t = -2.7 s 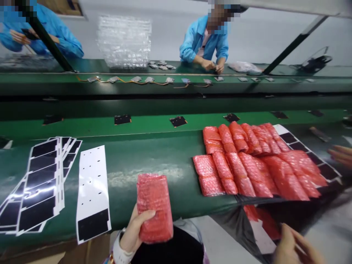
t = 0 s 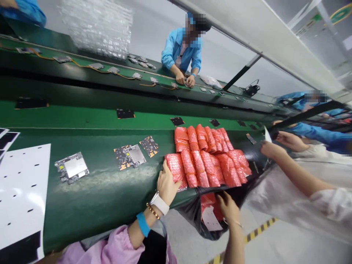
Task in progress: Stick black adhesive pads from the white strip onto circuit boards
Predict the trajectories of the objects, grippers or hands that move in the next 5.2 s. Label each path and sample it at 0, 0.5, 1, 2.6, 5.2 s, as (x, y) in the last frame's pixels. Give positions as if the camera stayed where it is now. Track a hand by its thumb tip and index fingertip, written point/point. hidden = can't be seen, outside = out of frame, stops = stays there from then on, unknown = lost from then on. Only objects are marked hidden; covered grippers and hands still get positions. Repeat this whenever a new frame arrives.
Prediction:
red bubble-wrap packet: (175, 171) (134, 184) (140, 186) (118, 201) hidden
left hand: (176, 180)/(166, 160) (136, 197)/(137, 183) (135, 203)/(136, 177) (104, 218)/(88, 205) (132, 206)/(139, 190)
right hand: (224, 190)/(223, 195) (143, 194)/(136, 193) (145, 195)/(145, 203) (139, 206)/(156, 177) unknown

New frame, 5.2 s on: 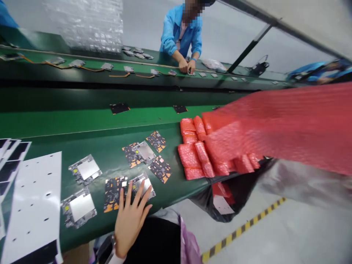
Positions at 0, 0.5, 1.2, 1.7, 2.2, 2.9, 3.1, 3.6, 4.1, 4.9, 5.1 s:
circuit board: (85, 169) (85, 169) (85, 169) (85, 169) (85, 169) (85, 169) (85, 169) (85, 169) (82, 170) (99, 156) (96, 156)
circuit board: (79, 208) (79, 208) (79, 208) (79, 208) (83, 211) (79, 214) (80, 211) (84, 213) (85, 207) stops
circuit board: (115, 193) (117, 192) (114, 192) (115, 198) (112, 199) (113, 199) (114, 198) (120, 204) stops
circuit board: (142, 187) (142, 191) (143, 195) (147, 188) (142, 191) (141, 189) (141, 189) (147, 192) (148, 187) stops
circuit board: (160, 169) (160, 169) (160, 169) (160, 169) (162, 179) (164, 182) stops
left hand: (148, 202)/(153, 187) (125, 207)/(127, 189) (116, 200)/(119, 183) (121, 206)/(115, 188) (85, 219)/(77, 196) (46, 239)/(74, 222) (51, 242)/(78, 212) (116, 230)/(119, 207) (83, 224)/(89, 211) (71, 215)/(78, 203) (85, 223)/(94, 207)

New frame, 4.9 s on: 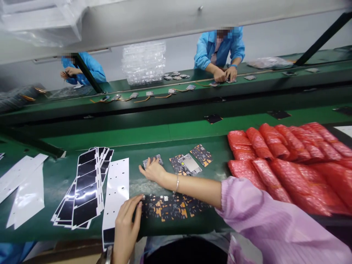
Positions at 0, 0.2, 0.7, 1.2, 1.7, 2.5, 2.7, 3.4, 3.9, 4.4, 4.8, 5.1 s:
black adhesive pad: (109, 238) (109, 238) (109, 238) (109, 238) (109, 238) (109, 238) (109, 238) (109, 238) (109, 238) (109, 238) (117, 239) (122, 240)
circuit board: (153, 162) (151, 162) (144, 164) (149, 171) (150, 171) (150, 171) (150, 171) (150, 171) (150, 171) (147, 170) (146, 162) (148, 164)
circuit board: (178, 165) (178, 165) (178, 165) (178, 165) (176, 171) (168, 168) (168, 168) (168, 168) (168, 168) (168, 168) (166, 161) (167, 162)
circuit board: (201, 155) (201, 155) (201, 155) (201, 155) (201, 155) (205, 156) (210, 164) (214, 167) (214, 167) (213, 169) (206, 156) (207, 156)
circuit board: (151, 205) (151, 205) (151, 205) (151, 205) (151, 205) (151, 205) (151, 205) (151, 205) (151, 205) (150, 192) (149, 181) (152, 184)
circuit board: (173, 208) (173, 208) (173, 208) (173, 208) (173, 208) (169, 202) (170, 202) (166, 198) (171, 191) (174, 193) (172, 180) (172, 180)
circuit board: (195, 204) (195, 204) (195, 204) (195, 204) (195, 204) (195, 204) (195, 204) (195, 204) (195, 204) (196, 196) (193, 177) (193, 177)
circuit board: (209, 202) (209, 202) (209, 202) (209, 202) (209, 202) (209, 202) (209, 202) (224, 196) (224, 194) (229, 196) (221, 175) (219, 175)
left hand: (139, 205)/(143, 197) (148, 216)/(153, 205) (163, 224)/(172, 209) (167, 185)/(163, 170) (188, 194)/(178, 174) (191, 204)/(204, 192) (191, 202)/(203, 191) (189, 199)/(194, 185) (194, 195)/(196, 177) (166, 190)/(166, 175) (167, 175)/(167, 161) (129, 181)/(124, 174)
right hand: (147, 169)/(141, 165) (148, 166)/(142, 162) (147, 165)/(144, 162) (187, 168)/(190, 162) (198, 170)/(189, 161) (211, 163)/(199, 152) (222, 173)/(203, 160) (237, 208)/(213, 189) (207, 200)/(209, 179) (191, 194)/(191, 175) (190, 177)/(188, 162) (192, 178)/(191, 161)

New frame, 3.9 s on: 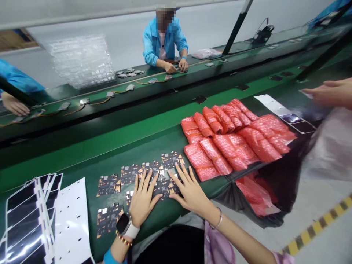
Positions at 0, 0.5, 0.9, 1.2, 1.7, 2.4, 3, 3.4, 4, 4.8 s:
white backing strip: (72, 226) (72, 226) (72, 226) (71, 242) (66, 249) (103, 204) (86, 214) (92, 218) (90, 224) (89, 216)
black adhesive pad: outside outside outside outside (94, 258) (114, 224) (114, 224) (118, 228) (144, 180) (110, 238)
circuit board: (109, 185) (108, 186) (106, 177) (110, 178) stops
circuit board: (130, 175) (130, 175) (128, 168) (132, 167) stops
circuit board: (151, 169) (151, 169) (148, 160) stops
circuit board: (172, 159) (172, 161) (166, 151) stops
circuit board: (109, 219) (111, 207) (112, 197) (115, 198) stops
circuit board: (134, 199) (141, 199) (137, 186) stops
circuit board: (162, 189) (163, 192) (160, 174) (156, 175) stops
circuit board: (181, 183) (184, 182) (180, 164) stops
left hand: (159, 192)/(157, 174) (133, 199)/(131, 183) (132, 182)/(129, 168) (83, 208)/(78, 202) (54, 237)/(61, 230) (96, 256)/(103, 262) (106, 251)/(114, 248) (106, 249)/(109, 230) (85, 259)/(78, 244) (92, 259)/(102, 233)
right hand: (171, 193)/(169, 172) (157, 193)/(152, 174) (155, 176)/(151, 161) (155, 177)/(149, 162) (108, 253)/(102, 227) (109, 208)/(115, 188) (111, 241)/(105, 249) (112, 251)/(107, 255) (145, 189)/(146, 191) (106, 223)/(110, 225)

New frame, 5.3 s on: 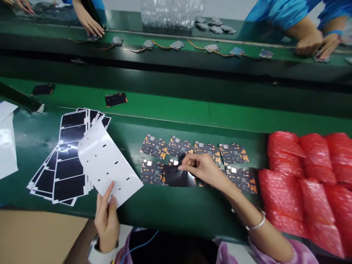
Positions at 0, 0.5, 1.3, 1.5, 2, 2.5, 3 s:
white backing strip: (108, 164) (116, 160) (121, 158) stops
left hand: (115, 198)/(112, 184) (126, 195)/(118, 180) (153, 183)/(135, 170) (154, 183)/(137, 171) (154, 183)/(134, 169) stops

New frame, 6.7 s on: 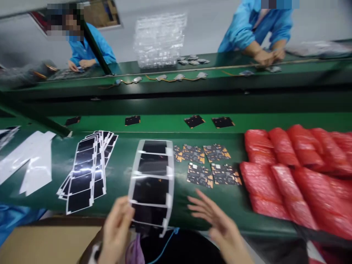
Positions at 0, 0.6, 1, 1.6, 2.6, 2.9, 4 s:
circuit board: (200, 175) (200, 180) (200, 184) stops
white strip of black pads: (152, 185) (175, 204) (187, 214) (184, 214) (173, 197) (177, 201) (160, 197)
black adhesive pad: (155, 147) (173, 173) (189, 199) (185, 211) (171, 206) (181, 213) (201, 189)
left hand: (128, 210)/(127, 202) (164, 220)/(158, 198) (176, 222)/(174, 205) (182, 228)/(185, 238) (158, 215)/(163, 202) (160, 220)/(167, 206) (154, 197)/(154, 191)
right hand: (203, 221)/(195, 191) (195, 194)/(190, 183) (194, 205)/(195, 194) (187, 226)/(178, 218) (197, 197)/(192, 184) (197, 208)/(196, 206) (208, 190)/(215, 199)

